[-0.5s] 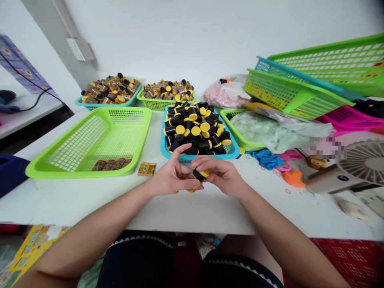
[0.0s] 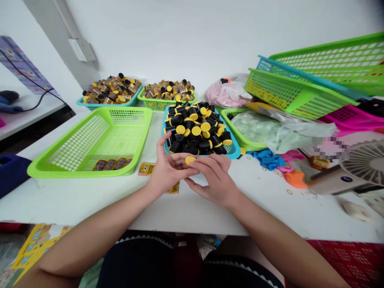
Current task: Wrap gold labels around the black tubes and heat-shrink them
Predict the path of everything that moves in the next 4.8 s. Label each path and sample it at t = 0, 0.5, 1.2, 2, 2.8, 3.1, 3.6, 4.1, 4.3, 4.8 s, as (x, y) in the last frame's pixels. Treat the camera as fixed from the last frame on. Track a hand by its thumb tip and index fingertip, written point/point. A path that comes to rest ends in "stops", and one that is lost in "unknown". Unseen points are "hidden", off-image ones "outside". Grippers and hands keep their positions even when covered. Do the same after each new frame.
black tube with yellow cap and gold label: (188, 163) (181, 166) (81, 168) (89, 165) stops
black tube with yellow cap: hidden hidden hidden (212, 146) (220, 147) (220, 150) (210, 159) (204, 162) (201, 162) (191, 169)
gold label sleeve: (174, 188) (174, 188) (174, 188) (178, 209) (191, 168) (194, 163) (193, 164) (191, 164) (191, 161) (189, 171)
left hand: (199, 171)/(173, 135) (188, 170)/(184, 157) (96, 163)/(92, 165) (179, 231)/(178, 203) (192, 167)/(189, 167) (198, 158)/(188, 164) (191, 155)/(190, 170) (189, 156)/(187, 174) (195, 162)/(191, 173) (199, 178)/(192, 141)
right hand: (189, 176)/(191, 163) (188, 179)/(189, 160) (206, 145)/(208, 145) (208, 149)/(208, 140) (212, 151)/(216, 138) (222, 151)/(223, 144) (220, 159)/(215, 152) (204, 159)/(205, 156) (200, 164)/(203, 157) (195, 174)/(196, 168)

